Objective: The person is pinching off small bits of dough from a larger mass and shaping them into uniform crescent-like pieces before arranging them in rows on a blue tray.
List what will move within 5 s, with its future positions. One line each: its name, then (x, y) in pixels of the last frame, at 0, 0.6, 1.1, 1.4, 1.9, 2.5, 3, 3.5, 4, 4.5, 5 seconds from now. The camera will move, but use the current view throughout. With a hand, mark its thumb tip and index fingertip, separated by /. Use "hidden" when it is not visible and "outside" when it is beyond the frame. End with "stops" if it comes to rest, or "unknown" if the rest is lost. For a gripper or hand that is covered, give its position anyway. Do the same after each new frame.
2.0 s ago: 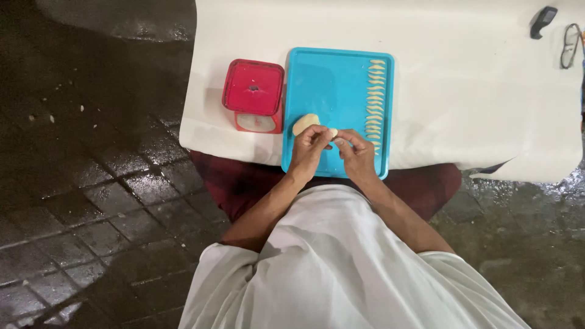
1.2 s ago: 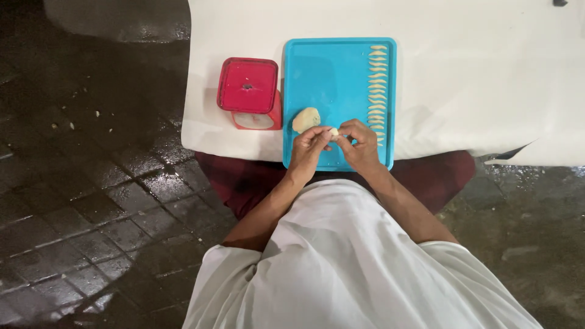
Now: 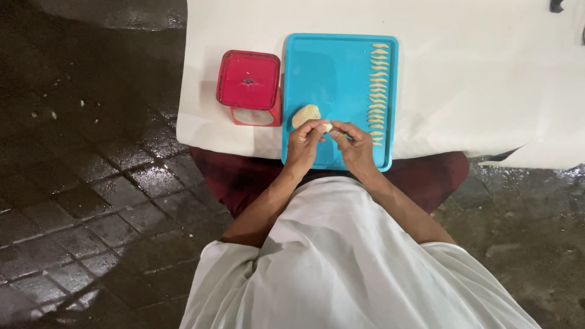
small piece of pale dough: (327, 127) (333, 131) (330, 136) (330, 136) (332, 128) (327, 130) (323, 132) (334, 125) (333, 115) stops
left hand: (324, 125)/(328, 121) (329, 130)/(330, 127) (327, 130)/(327, 133) (327, 127)/(331, 138) (333, 132)/(332, 130) (328, 137)/(328, 130) (322, 133)/(322, 134) (327, 126)/(330, 121) (335, 115)/(332, 119) (332, 120)/(330, 123) (327, 121)/(332, 121)
right hand: (332, 132)/(333, 121) (334, 132)/(335, 130) (334, 133)/(331, 135) (332, 136)/(332, 130) (340, 127)/(332, 129) (328, 133)/(328, 131) (327, 132)/(321, 134) (332, 124)/(339, 121) (334, 118)/(335, 117) (334, 123)/(334, 119) (335, 123)/(338, 114)

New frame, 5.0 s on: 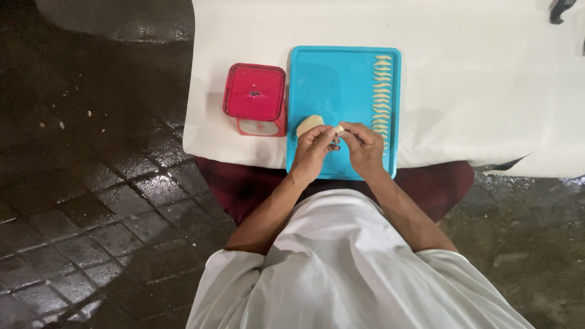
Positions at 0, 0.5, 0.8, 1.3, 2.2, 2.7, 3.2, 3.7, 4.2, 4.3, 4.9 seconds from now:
small piece of pale dough: (338, 129) (339, 133) (334, 137) (339, 142) (339, 140) (337, 140) (338, 137) (343, 138) (340, 139) stops
right hand: (340, 133)/(343, 124) (339, 137)/(335, 129) (337, 139)/(338, 123) (338, 143)/(339, 136) (343, 140)/(341, 137) (345, 138)/(340, 136) (345, 137)/(341, 135) (345, 138)/(344, 137) (342, 139)/(341, 136) (340, 140)/(340, 136) (344, 133)/(343, 129)

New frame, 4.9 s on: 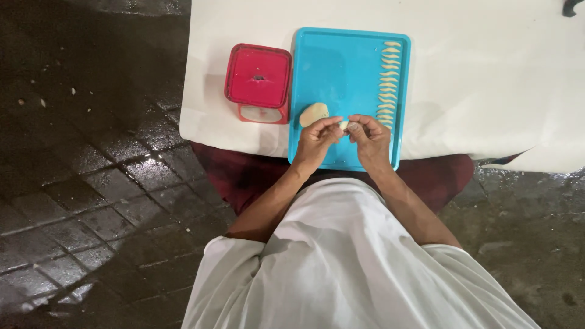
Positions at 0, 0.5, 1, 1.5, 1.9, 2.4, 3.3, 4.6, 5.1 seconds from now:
small piece of pale dough: (344, 125) (346, 125) (344, 127) (343, 126) (347, 127) (349, 131) (351, 139) (349, 134) (335, 137)
left hand: (341, 130)/(342, 119) (343, 130)/(344, 120) (339, 126)/(341, 124) (339, 122)/(341, 116) (343, 126)/(345, 124) (347, 132)/(345, 124) (349, 129)/(350, 137) (348, 133)/(349, 126) (332, 135)/(337, 129)
right hand: (351, 122)/(351, 119) (349, 126)/(346, 124) (346, 126)/(349, 123) (342, 131)/(343, 124) (348, 128)/(352, 122) (349, 133)/(346, 133) (345, 144)/(349, 134) (350, 133)/(350, 132) (336, 140)/(337, 135)

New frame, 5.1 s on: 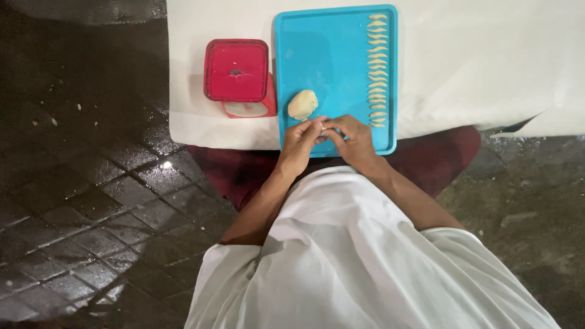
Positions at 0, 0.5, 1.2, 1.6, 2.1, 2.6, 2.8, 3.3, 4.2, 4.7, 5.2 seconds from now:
small piece of pale dough: (322, 126) (323, 128) (329, 120) (330, 115) (324, 117) (318, 122) (322, 123) (324, 124) (328, 126) (327, 123) (327, 121)
left hand: (319, 123)/(325, 117) (321, 126)/(321, 124) (324, 119)/(326, 115) (326, 115)/(326, 109) (319, 117)/(322, 116) (315, 119)/(319, 119) (317, 119)/(325, 124) (320, 117)/(319, 127) (322, 122)/(319, 129) (319, 118)/(326, 114) (320, 116)/(323, 123)
right hand: (322, 129)/(322, 124) (329, 123)/(326, 124) (329, 119)/(328, 118) (334, 115)/(326, 126) (325, 118)/(325, 114) (321, 123)/(318, 120) (321, 126)/(325, 124) (327, 123)/(328, 118) (326, 130)/(332, 124) (323, 126)/(324, 128) (320, 125)/(321, 115)

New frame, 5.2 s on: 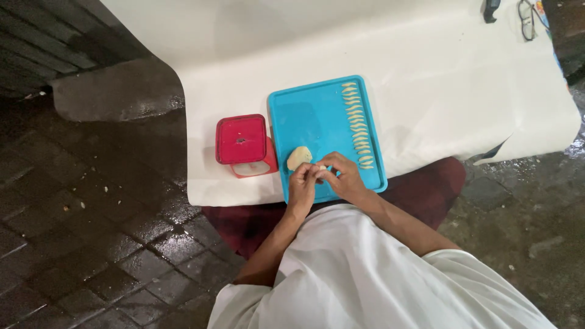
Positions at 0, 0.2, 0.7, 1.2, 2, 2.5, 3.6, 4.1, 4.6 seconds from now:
left hand: (316, 165)/(320, 171) (322, 167)/(327, 165) (313, 162)/(319, 163) (327, 168)/(328, 164) (322, 166)/(325, 164) (326, 165)/(323, 162) (317, 166)/(321, 159) (321, 168)/(327, 165) (324, 170)/(328, 165)
right hand: (316, 172)/(316, 164) (324, 160)/(323, 159) (320, 167)/(317, 158) (332, 162)/(334, 173) (326, 170)/(331, 161) (334, 161)/(330, 159) (322, 173)/(329, 164) (328, 170)/(326, 166) (329, 167)/(331, 162)

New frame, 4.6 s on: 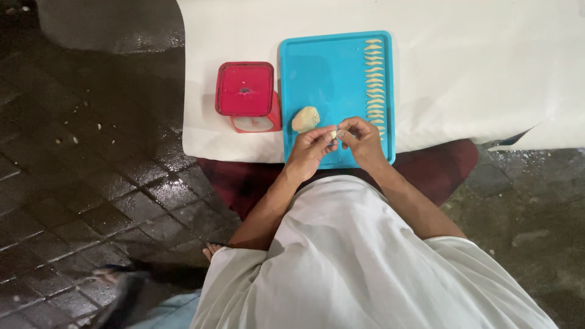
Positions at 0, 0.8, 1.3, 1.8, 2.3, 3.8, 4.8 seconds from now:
left hand: (331, 135)/(335, 130) (329, 131)/(330, 139) (325, 125)/(326, 130) (328, 131)/(330, 124) (329, 132)/(330, 125) (332, 135)/(331, 141) (337, 138)/(336, 136)
right hand: (337, 132)/(340, 128) (331, 138)/(334, 130) (335, 132)/(330, 132) (331, 134)/(331, 126) (337, 131)/(338, 125) (330, 143)/(334, 133) (334, 136)/(341, 136)

